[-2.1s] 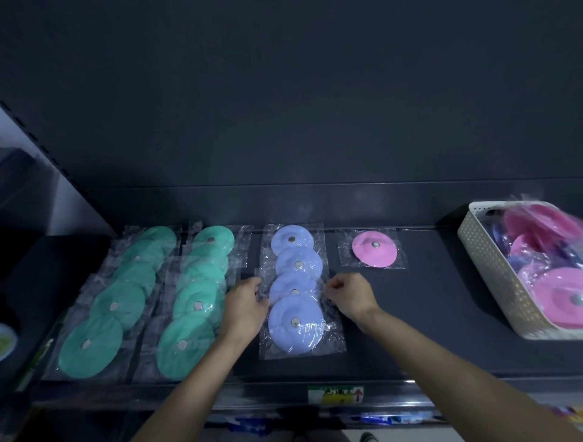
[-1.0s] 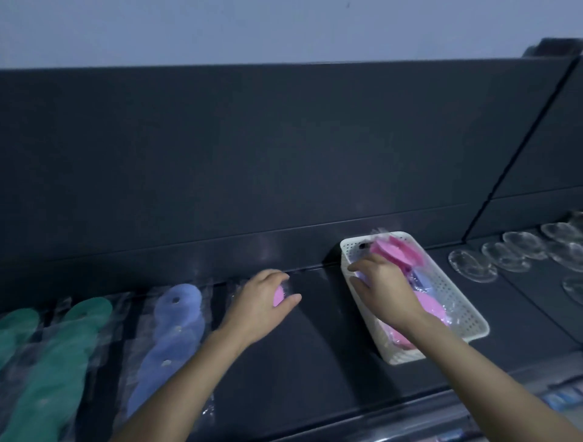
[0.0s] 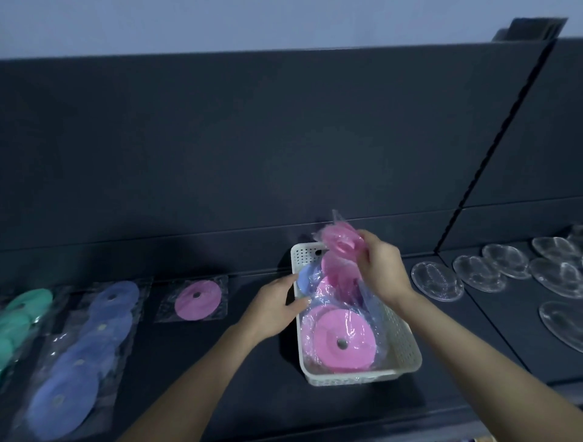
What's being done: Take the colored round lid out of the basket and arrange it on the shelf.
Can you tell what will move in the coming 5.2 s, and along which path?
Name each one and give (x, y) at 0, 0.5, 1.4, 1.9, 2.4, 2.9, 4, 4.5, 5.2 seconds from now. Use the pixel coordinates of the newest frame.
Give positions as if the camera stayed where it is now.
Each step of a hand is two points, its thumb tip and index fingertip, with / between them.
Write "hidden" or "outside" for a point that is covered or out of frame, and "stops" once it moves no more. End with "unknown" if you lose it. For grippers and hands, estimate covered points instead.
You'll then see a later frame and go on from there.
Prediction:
pink round lid in clear wrapper: (198, 300) (198, 300) (198, 300) (198, 300) (198, 300) (198, 300) (198, 300) (198, 300) (237, 284)
pink round lid in clear wrapper: (341, 242) (262, 263) (171, 323) (193, 323) (188, 321) (181, 323) (176, 325) (171, 327) (219, 313)
pink round lid in clear wrapper: (347, 237) (262, 284) (240, 298) (233, 303) (198, 360) (204, 361) (188, 364) (186, 368) (235, 353)
left hand: (308, 295)/(300, 271) (258, 258)/(271, 260) (158, 308)/(163, 307) (177, 310)/(191, 296) (166, 317)/(171, 307) (158, 327)/(168, 328) (172, 320)/(171, 304) (178, 315)/(178, 296) (222, 304)/(224, 289)
right hand: (363, 243)/(352, 240) (277, 296)/(271, 274) (247, 298)/(249, 294) (244, 298)/(241, 295) (203, 352)/(203, 343) (210, 348)/(205, 343) (182, 368)/(181, 328) (178, 382)/(175, 335) (231, 362)/(231, 316)

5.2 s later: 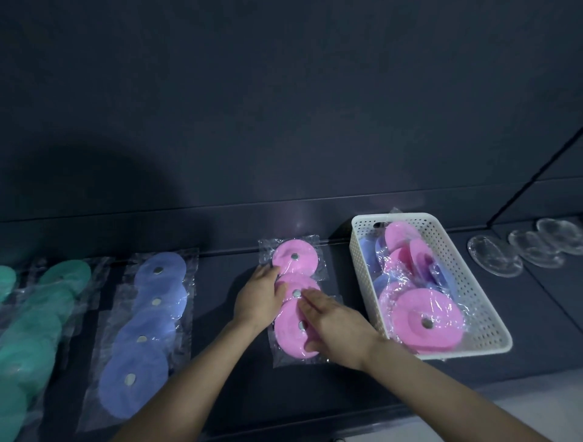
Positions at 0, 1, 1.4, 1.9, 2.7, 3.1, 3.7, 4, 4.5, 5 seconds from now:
pink round lid in clear wrapper: (295, 258) (324, 254) (316, 255) stops
pink round lid in clear wrapper: (297, 292) (323, 289) stops
pink round lid in clear wrapper: (299, 328) (323, 328) stops
blue round lid in clear wrapper: (439, 276) (439, 276) (446, 273) (456, 269) (456, 253) (471, 242) (464, 242) (473, 233) (460, 247) (449, 254)
blue round lid in clear wrapper: hidden hidden hidden hidden hidden (420, 256) (419, 252) (413, 255) (403, 259) (399, 266)
pink round lid in clear wrapper: hidden hidden hidden hidden hidden (420, 285) (417, 280) (416, 248) (404, 284) (389, 281)
left hand: (282, 278)/(280, 262) (329, 261)/(327, 249) (395, 258)/(403, 246) (401, 285)/(399, 280) (398, 278)/(399, 283) (399, 238)/(401, 245) (413, 239)/(407, 248) (431, 213)/(412, 224) (402, 269)/(392, 236) (385, 304)/(388, 245)
right hand: (304, 339)/(296, 291) (363, 288)/(351, 270) (436, 256)/(438, 258) (470, 257)/(473, 271) (486, 247)/(472, 242) (502, 241)/(492, 231) (496, 238)/(486, 232) (505, 228)/(501, 221) (490, 243)/(481, 233) (473, 248)/(470, 244)

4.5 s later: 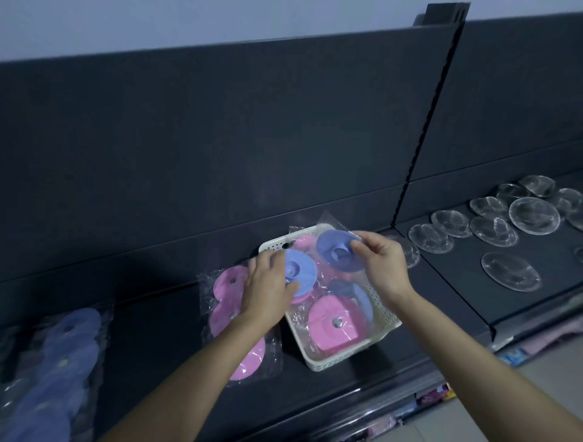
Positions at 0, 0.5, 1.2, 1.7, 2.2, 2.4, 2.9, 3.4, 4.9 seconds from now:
blue round lid in clear wrapper: (341, 251) (331, 258) (312, 223) (235, 274) (170, 306) (145, 327) (141, 343) (155, 334) (145, 335)
blue round lid in clear wrapper: (296, 271) (295, 278) (283, 255) (231, 246) (162, 273) (141, 286) (141, 300) (154, 303) (152, 303)
pink round lid in clear wrapper: (299, 293) (287, 293) (289, 288) stops
left hand: (295, 279)/(285, 251) (284, 315)/(284, 260) (261, 250)/(263, 270) (201, 252)/(228, 254) (157, 287)/(162, 286) (128, 310)/(137, 302) (126, 322)/(115, 322) (108, 319)/(116, 309) (174, 312)/(174, 290)
right hand: (352, 243)/(342, 236) (340, 250)/(330, 247) (325, 224)/(319, 213) (252, 282)/(236, 284) (182, 331)/(184, 301) (159, 311)/(183, 291) (169, 316)/(168, 312) (180, 304)/(183, 310) (223, 310)/(233, 297)

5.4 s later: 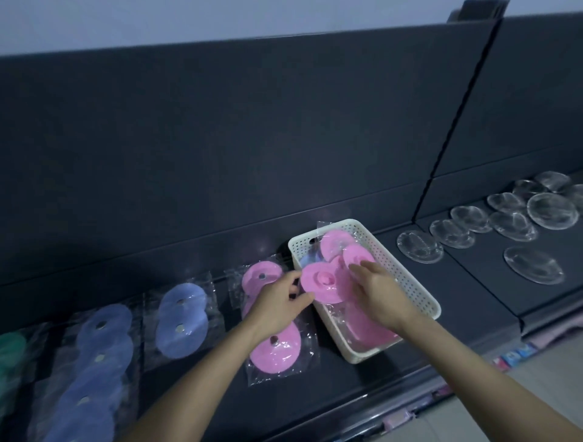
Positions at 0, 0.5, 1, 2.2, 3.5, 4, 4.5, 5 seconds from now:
white perforated plastic basket: (362, 290) (379, 283) (416, 271) (436, 261) stops
pink round lid in clear wrapper: (325, 282) (325, 282) (325, 282) (393, 236) (371, 234) (375, 223) (347, 221) (341, 226)
pink round lid in clear wrapper: (369, 324) (369, 324) (369, 324) (452, 267) (420, 259) (408, 252) (371, 251) (365, 256)
pink round lid in clear wrapper: (358, 257) (358, 257) (358, 257) (358, 257) hidden hidden (410, 242) (420, 223)
left hand: (315, 295)/(307, 271) (351, 284)/(346, 262) (391, 274)/(388, 251) (382, 232)/(385, 238) (356, 220)/(364, 227) (392, 235)/(368, 242) (354, 237)/(350, 239) (351, 239)/(345, 238)
right hand: (349, 284)/(348, 277) (383, 281)/(381, 272) (424, 266)/(420, 257) (450, 246)/(449, 228) (414, 230)/(418, 232) (418, 223)/(429, 214) (407, 253)/(420, 248) (437, 206)/(439, 218)

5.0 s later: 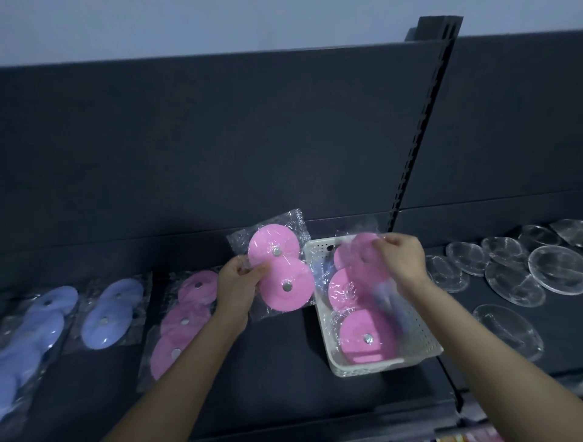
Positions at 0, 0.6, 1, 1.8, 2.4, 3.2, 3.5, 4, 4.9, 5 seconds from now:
pink round lid in clear wrapper: (185, 320) (185, 320) (185, 320) (185, 320) (185, 320) (185, 320) (186, 316) (196, 313) (185, 308) (188, 308)
pink round lid in clear wrapper: (170, 355) (170, 355) (170, 355) (170, 355) (170, 355) (170, 355) (169, 352) (187, 347) (182, 339) (183, 339)
pink round lid in clear wrapper: (273, 248) (225, 262) (193, 265) (245, 270) (258, 279) stops
pink round lid in clear wrapper: (286, 284) (252, 288) (223, 277) (253, 292) (265, 299) (257, 300) (260, 302) (262, 303) stops
pink round lid in clear wrapper: (369, 258) (305, 264) (238, 302) (257, 322) (268, 330) (259, 333) (262, 335) (264, 335) (267, 339) (267, 339)
left hand: (269, 265)/(261, 263) (225, 278)/(221, 280) (196, 279)/(190, 282) (239, 294)/(232, 283) (243, 285)/(241, 258) (236, 301)/(237, 274) (197, 357)/(206, 314) (202, 360)/(198, 318) (221, 340)/(212, 296) (233, 327)/(225, 284)
right hand: (377, 243)/(376, 257) (318, 272)/(320, 261) (252, 303)/(256, 297) (261, 305)/(285, 287) (284, 310)/(283, 300) (254, 354)/(251, 303) (256, 352)/(257, 312) (257, 351)/(259, 313) (248, 345)/(258, 307) (254, 331)/(262, 293)

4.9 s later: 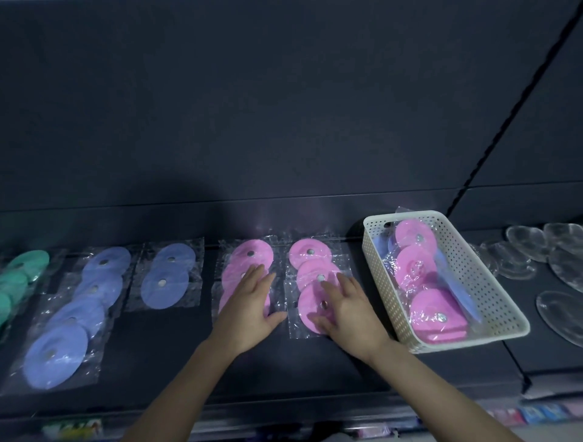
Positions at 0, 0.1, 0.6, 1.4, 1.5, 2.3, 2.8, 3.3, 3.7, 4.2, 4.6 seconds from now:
pink round lid in clear wrapper: (415, 268) (415, 268) (415, 268) (419, 269) (422, 269) (417, 223) (389, 229) (363, 249) (312, 270) (245, 328) (241, 342)
blue round lid in clear wrapper: (457, 288) (457, 288) (464, 280) (476, 267) (476, 268) (445, 268) (435, 285) (426, 277) (409, 240) (324, 290) (311, 304)
left hand: (287, 309)/(274, 265) (301, 297)/(291, 254) (393, 273)/(392, 246) (411, 259)/(400, 243) (414, 266)/(402, 250) (395, 207)/(400, 218) (376, 239)/(364, 210) (332, 241)/(329, 241) (281, 260)/(276, 257) (221, 316)/(216, 314) (213, 327)/(213, 314)
right hand: (312, 315)/(318, 279) (321, 302)/(326, 265) (440, 288)/(434, 269) (497, 267)/(503, 274) (498, 268)/(502, 274) (455, 270)/(447, 277) (428, 289)/(439, 284) (444, 268)/(449, 275) (424, 231)/(429, 243) (338, 276)/(338, 283) (323, 290)/(323, 299)

